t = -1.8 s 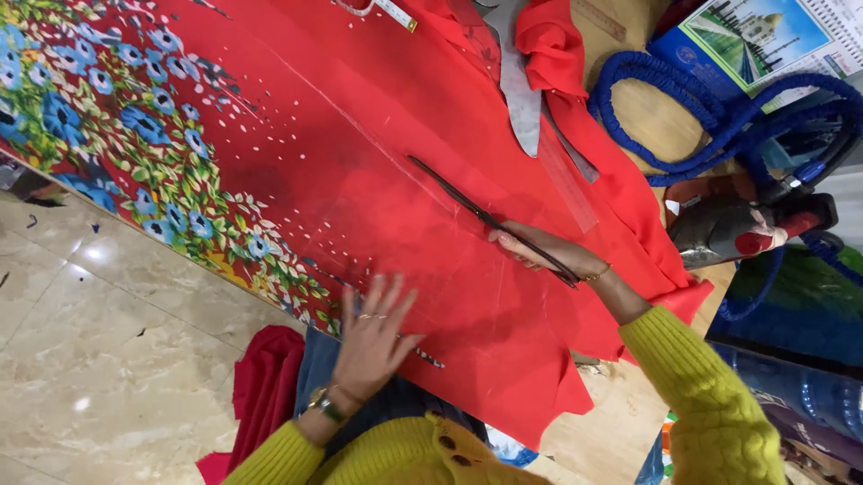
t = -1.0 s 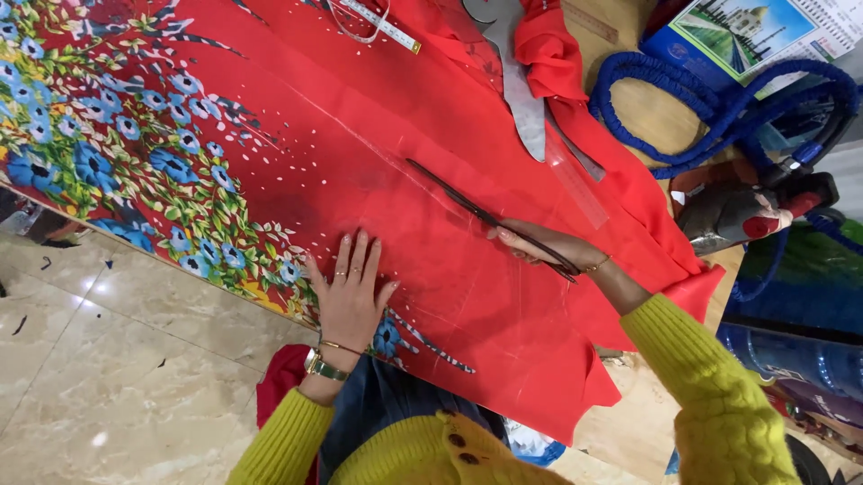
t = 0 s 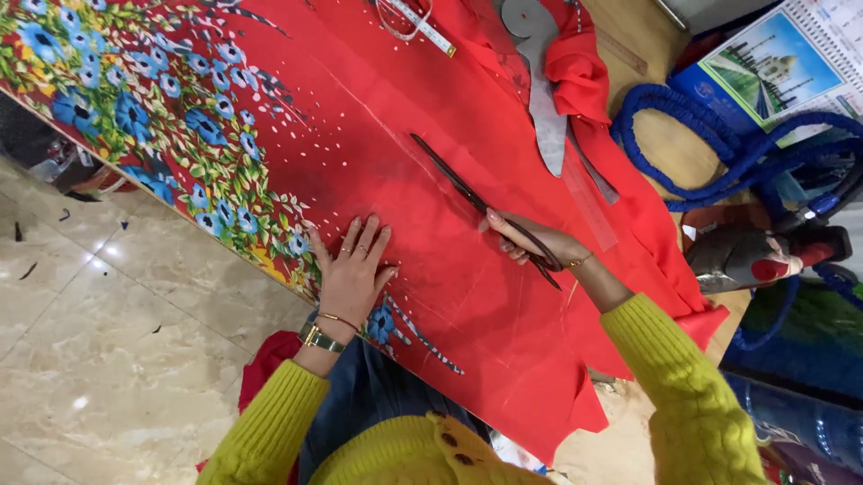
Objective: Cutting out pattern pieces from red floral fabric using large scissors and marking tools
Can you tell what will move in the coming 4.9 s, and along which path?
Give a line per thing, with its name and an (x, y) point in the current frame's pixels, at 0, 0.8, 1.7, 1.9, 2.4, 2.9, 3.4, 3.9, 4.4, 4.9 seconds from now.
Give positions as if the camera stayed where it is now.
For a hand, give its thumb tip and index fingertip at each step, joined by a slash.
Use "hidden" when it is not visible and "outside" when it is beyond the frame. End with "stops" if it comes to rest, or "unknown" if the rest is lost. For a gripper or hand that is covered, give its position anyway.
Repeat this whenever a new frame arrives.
large dark tailor's scissors: (481, 206) (470, 193) (451, 169) (446, 161) (444, 161) (446, 170) (423, 147) (404, 124) (406, 133) (400, 124)
left hand: (397, 264)/(389, 227) (401, 264)/(383, 220) (377, 149)/(374, 93) (384, 186)/(379, 128) (387, 221)/(391, 164) (386, 220)/(392, 164) (385, 219)/(390, 161) (383, 219)/(388, 161) (382, 219)/(387, 160) (351, 136)/(338, 83)
right hand: (486, 208)/(483, 219) (472, 200)/(473, 213) (463, 176)/(459, 175) (453, 164)/(447, 174) (454, 168)/(446, 184) (453, 172)/(454, 180) (426, 148)/(427, 159) (405, 126)/(406, 147) (406, 130)/(414, 145) (404, 126)/(406, 137)

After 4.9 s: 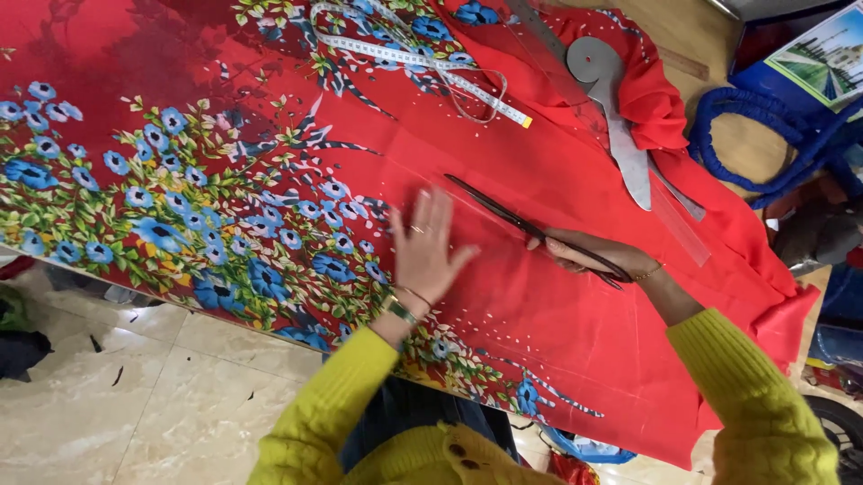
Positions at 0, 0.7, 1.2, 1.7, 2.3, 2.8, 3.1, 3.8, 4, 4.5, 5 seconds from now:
large dark tailor's scissors: (527, 226) (514, 218) (511, 216) (493, 205) (480, 199) (481, 196) (470, 187) (445, 169) (441, 167) (415, 154) (402, 147)
left hand: (479, 246)/(452, 196) (433, 203)/(400, 153) (467, 266)/(443, 210) (467, 275)/(452, 222) (466, 275)/(453, 221) (467, 277)/(454, 223) (465, 276)/(451, 222) (458, 269)/(441, 214) (430, 242)/(410, 189) (411, 234)/(391, 177) (409, 233)/(390, 176)
right hand: (545, 238)/(526, 229) (529, 230)/(515, 218) (525, 229)/(510, 225) (508, 215)/(495, 205) (489, 205)/(484, 209) (492, 202)/(482, 211) (483, 196)/(473, 193) (455, 181)/(451, 176) (446, 180)/(449, 175) (422, 159)/(419, 162) (408, 152)/(405, 154)

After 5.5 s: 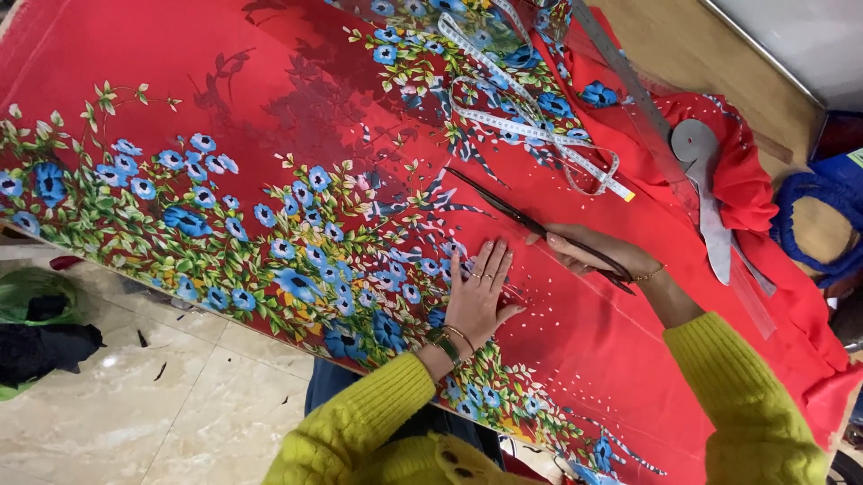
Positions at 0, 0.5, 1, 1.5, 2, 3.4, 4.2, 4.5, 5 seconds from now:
large dark tailor's scissors: (530, 224) (531, 218) (505, 205) (493, 198) (471, 187) (423, 155) (387, 133) (367, 121) (352, 113)
left hand: (525, 303)/(512, 251) (507, 288)/(486, 235) (463, 257)/(440, 202) (460, 254)/(439, 201) (459, 256)/(436, 200) (455, 254)/(433, 199) stops
right hand: (546, 232)/(528, 232) (551, 228)/(532, 230) (521, 220)/(504, 216) (503, 210)/(491, 211) (477, 195)/(474, 207) (426, 162)/(440, 188) (382, 140)/(409, 171) (366, 126)/(392, 158) (349, 115)/(381, 148)

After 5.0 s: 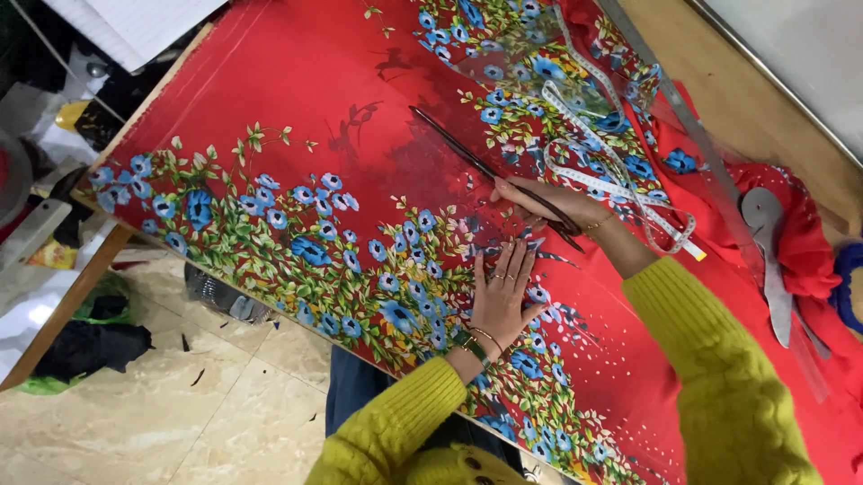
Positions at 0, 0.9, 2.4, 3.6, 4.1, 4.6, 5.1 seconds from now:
large dark tailor's scissors: (491, 174) (486, 168) (423, 118) (378, 83) (372, 78) (342, 55) (350, 62)
left hand: (546, 303)/(533, 251) (552, 308)/(532, 252) (385, 162)/(355, 106) (382, 160)/(352, 105) (382, 159)/(351, 102) (380, 159)/(348, 103) outside
right hand: (495, 178)/(507, 204) (489, 179)/(483, 184) (422, 124)/(420, 143) (373, 87)/(389, 118) (367, 83)/(389, 111) (332, 56)/(362, 87) (350, 73)/(357, 100)

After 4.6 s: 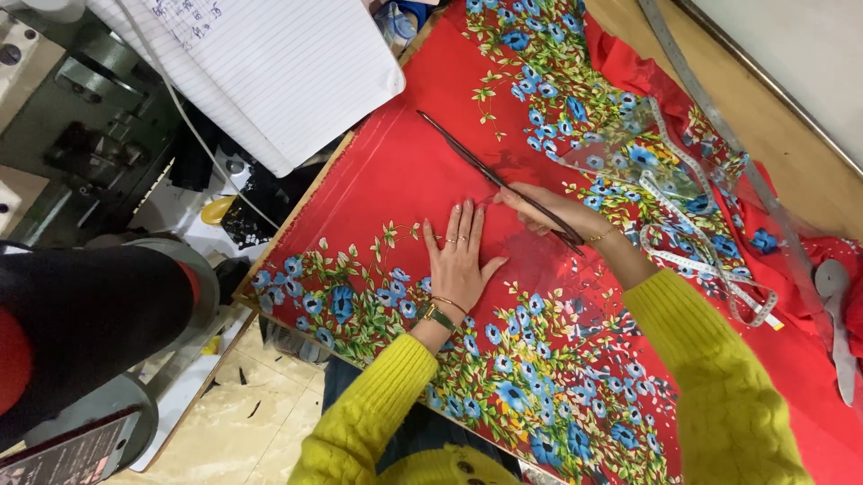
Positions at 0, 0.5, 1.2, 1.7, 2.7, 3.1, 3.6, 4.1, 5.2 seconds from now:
large dark tailor's scissors: (498, 181) (495, 179) (483, 170) (479, 166) (463, 156) (478, 151) (650, 186) (677, 252) outside
red floral fabric: (618, 344) (618, 344) (618, 344) (618, 344) (618, 344) (600, 330) (599, 315) (603, 308) (614, 329)
white lined notebook: (267, 65) (267, 65) (260, 56) (255, 54) (253, 55) (255, 53) (246, 33) (243, 31) (298, 56)
left hand: (510, 258)/(482, 207) (400, 79)/(411, 66) (378, 93)/(407, 59) (371, 63)/(400, 44) (358, 83)/(401, 48) (360, 88)/(403, 49) (363, 92)/(415, 48) (375, 102)/(410, 57) (432, 473)/(435, 452)
right hand: (495, 186)/(508, 204) (501, 193)/(494, 208) (487, 182)/(482, 200) (481, 179)/(476, 193) (462, 164)/(471, 188) (475, 162)/(482, 182) (650, 192)/(633, 206) (673, 264)/(680, 286) outside

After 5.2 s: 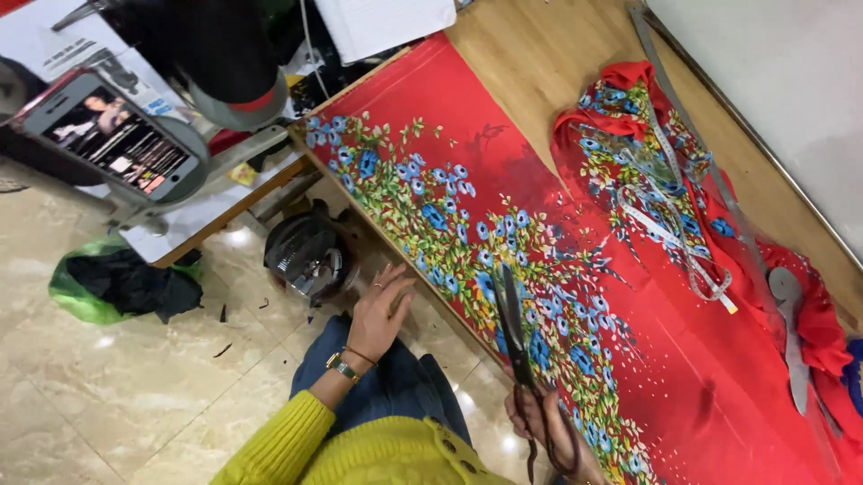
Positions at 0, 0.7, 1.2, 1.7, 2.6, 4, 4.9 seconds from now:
large dark tailor's scissors: (519, 358) (377, 264) (290, 117) (253, 70) (420, 154) (251, 213) (253, 155)
left hand: (408, 295)/(414, 281) (273, 272)/(281, 254) (209, 265)/(218, 243) (229, 254)/(237, 233) (310, 205)/(318, 192) (256, 138)/(260, 125) (326, 122)/(311, 123)
right hand: (551, 387)/(503, 368) (386, 270)/(358, 290) (264, 127)/(271, 114) (224, 94)/(232, 76) (381, 166)/(394, 162) (250, 221)/(234, 228) (234, 164)/(243, 171)

